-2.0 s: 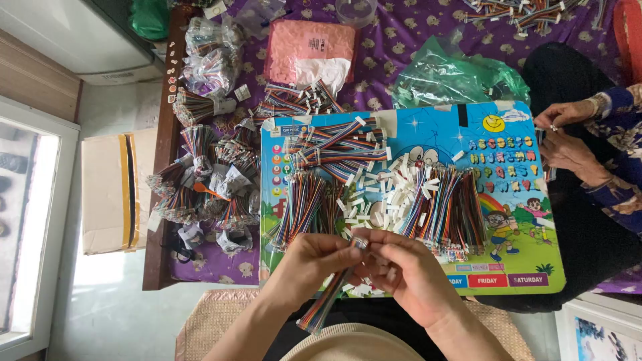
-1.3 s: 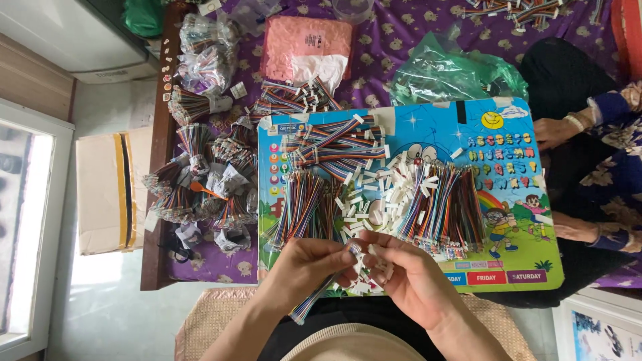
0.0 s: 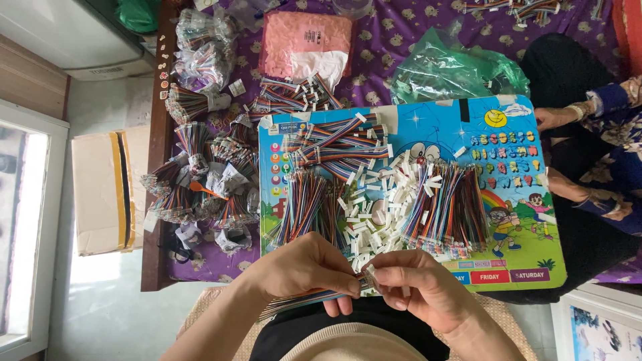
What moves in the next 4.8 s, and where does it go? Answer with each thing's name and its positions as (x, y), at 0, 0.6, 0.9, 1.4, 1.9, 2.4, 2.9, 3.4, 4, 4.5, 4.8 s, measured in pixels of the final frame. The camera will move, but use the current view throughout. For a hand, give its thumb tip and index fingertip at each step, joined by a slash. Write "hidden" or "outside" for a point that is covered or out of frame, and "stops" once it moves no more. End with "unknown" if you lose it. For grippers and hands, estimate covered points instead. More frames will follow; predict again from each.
multicolored ribbon cable: (316, 297) (312, 291) (310, 291) (312, 292) (312, 289) (312, 286) (314, 280) (312, 276) (315, 264) (315, 264) (316, 259)
left hand: (360, 290)/(356, 299) (356, 289)/(354, 298) (355, 290)/(353, 298) (358, 292)/(349, 301) (357, 288)/(348, 298) (359, 284)/(348, 295) (360, 274)/(355, 293) (352, 270)/(337, 294) (349, 262)/(329, 270) (354, 262)/(338, 269) (366, 261)/(354, 249)
right hand: (379, 276)/(368, 269) (376, 278)/(367, 272) (376, 279)/(366, 272) (374, 279)/(368, 274) (374, 280)/(368, 273) (372, 278)/(368, 273) (368, 272)/(365, 270) (361, 274)/(362, 274) (364, 258)/(360, 253) (366, 258)/(362, 254) (370, 255)/(368, 256)

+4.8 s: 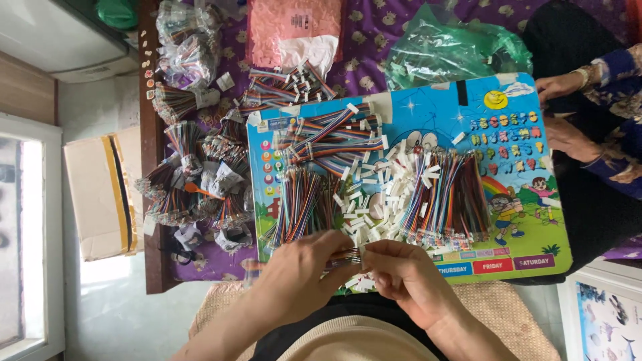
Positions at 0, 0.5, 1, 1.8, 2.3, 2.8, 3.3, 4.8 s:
multicolored ribbon cable: (309, 264) (308, 258) (334, 149) hidden hidden hidden hidden hidden
multicolored ribbon cable: hidden hidden hidden (315, 227) (316, 240) (340, 294) (336, 303) (332, 305)
left hand: (360, 266)/(348, 252) (340, 255)/(338, 262) (340, 158)/(328, 167) (319, 247)/(312, 250) (318, 233)/(332, 239) (363, 268)/(367, 276) (360, 277)/(365, 285) (353, 279)/(359, 285)
right hand: (366, 255)/(363, 256) (359, 254)/(357, 252) (399, 214)/(389, 218) (321, 271)/(310, 272) (331, 294)/(346, 312) (350, 240)/(342, 253) (358, 230)/(343, 250) (353, 246)/(383, 274)

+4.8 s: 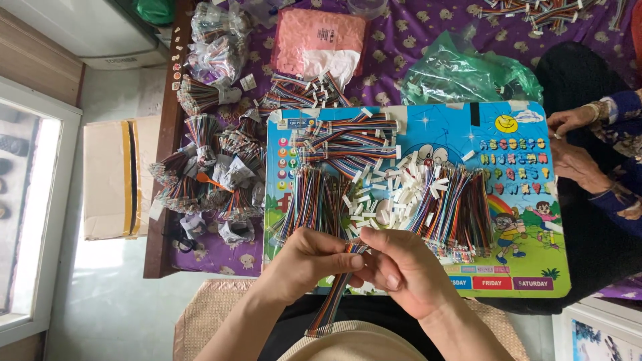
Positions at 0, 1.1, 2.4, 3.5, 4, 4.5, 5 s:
multicolored ribbon cable: (338, 288) (321, 270) (313, 290) (308, 290) (308, 286) stops
left hand: (361, 263)/(366, 272) (347, 240)/(355, 247) (353, 285)/(351, 296) (352, 288)/(351, 297) (352, 282)/(348, 293) stops
right hand: (363, 236)/(390, 265) (377, 228)/(363, 221) (372, 272)/(362, 265) (376, 272)/(364, 263) (373, 271)/(360, 262) (369, 271)/(361, 265) (369, 273)/(365, 270)

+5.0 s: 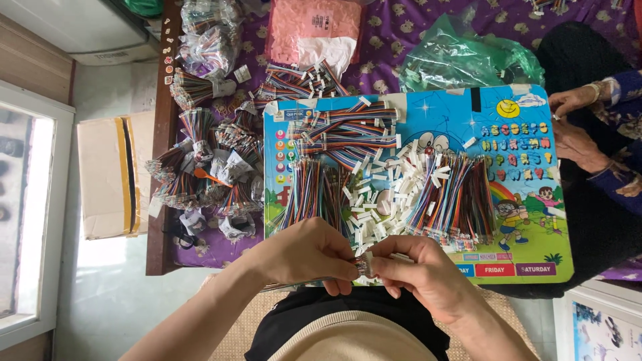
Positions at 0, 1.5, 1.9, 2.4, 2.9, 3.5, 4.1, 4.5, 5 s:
multicolored ribbon cable: hidden hidden hidden hidden hidden (332, 199) (357, 214) (341, 220) (350, 203)
left hand: (357, 275)/(351, 285) (363, 261)/(342, 272) (355, 262)/(349, 285) (345, 189)/(338, 200) (347, 234)/(328, 237) (337, 228)/(331, 234) (367, 259)/(381, 264) (356, 238)/(348, 255) (375, 248)/(374, 261)
right hand: (372, 266)/(367, 263) (373, 258)/(368, 255) (366, 267)/(363, 265) (409, 226)/(403, 224) (378, 243)/(373, 248) (356, 253)/(358, 270) (367, 265)/(362, 268) (360, 282)/(362, 292) (373, 263)/(370, 270)

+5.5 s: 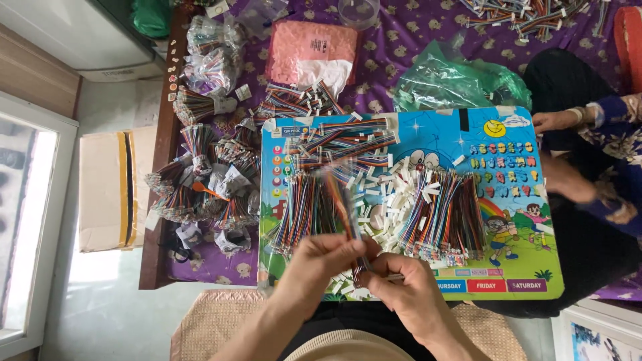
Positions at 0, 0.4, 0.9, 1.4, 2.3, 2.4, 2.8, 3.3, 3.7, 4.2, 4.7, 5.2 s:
multicolored ribbon cable: (346, 218) (331, 235) (347, 283) (345, 279) (331, 271) (334, 279) (335, 293) (328, 296) (326, 291) (324, 289) stops
left hand: (364, 248)/(374, 245) (315, 195)/(333, 192) (377, 251)/(374, 268) (374, 253)/(374, 267) (355, 250)/(363, 258) (359, 268)/(365, 275) (378, 295)/(380, 302) (373, 293)/(370, 302) (370, 289)/(367, 298) (367, 286)/(361, 297) (364, 280)/(359, 291) (362, 284)/(357, 293)
right hand: (359, 280)/(364, 289) (357, 295)/(355, 303) (367, 230)/(364, 246) (372, 229)/(377, 248) (394, 239)/(375, 222) (395, 246)/(371, 241) (377, 276)/(373, 271) (389, 280)/(379, 271) (388, 278)/(378, 270) (385, 278)/(377, 269) (378, 275)/(372, 270) (371, 281)/(364, 277)

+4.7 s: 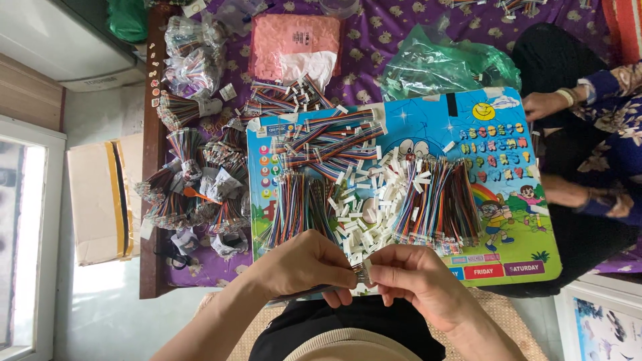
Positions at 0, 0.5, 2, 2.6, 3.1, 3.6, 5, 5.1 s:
multicolored ribbon cable: (315, 289) (314, 291) (303, 282) (331, 134) (328, 112) stops
multicolored ribbon cable: hidden hidden hidden hidden hidden (324, 230) (323, 267) (323, 272)
left hand: (357, 281)/(352, 293) (355, 285)/(351, 294) (349, 277)/(327, 287) (351, 155)/(354, 117) (301, 243)/(292, 252) (304, 231)/(321, 228) (350, 242)/(352, 252) (349, 247)/(345, 263)
right hand: (371, 274)/(366, 269) (365, 280)/(358, 276) (357, 276)/(358, 272) (404, 218)/(396, 216) (349, 244)/(341, 241) (335, 284)/(320, 289) (361, 221)/(356, 242) (348, 220)/(356, 251)

